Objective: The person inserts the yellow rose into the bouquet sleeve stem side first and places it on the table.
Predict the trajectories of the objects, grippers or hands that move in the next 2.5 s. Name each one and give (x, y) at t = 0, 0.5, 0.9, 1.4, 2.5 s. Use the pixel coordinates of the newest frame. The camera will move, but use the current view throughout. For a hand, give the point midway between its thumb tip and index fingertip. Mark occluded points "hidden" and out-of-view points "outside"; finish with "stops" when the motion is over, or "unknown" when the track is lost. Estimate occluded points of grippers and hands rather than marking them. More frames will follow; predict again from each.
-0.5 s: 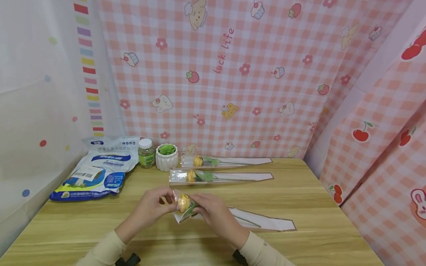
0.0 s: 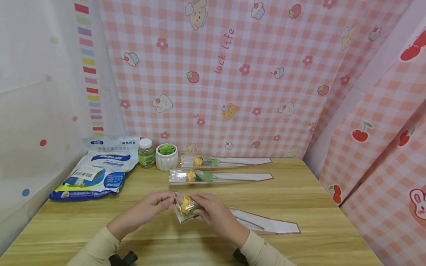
yellow rose in clear bouquet sleeve: (235, 218) (235, 224) (230, 223) (222, 213) hidden
left hand: (179, 198) (174, 209) (171, 203) (167, 202) unknown
right hand: (191, 201) (190, 203) (193, 209) (203, 206) unknown

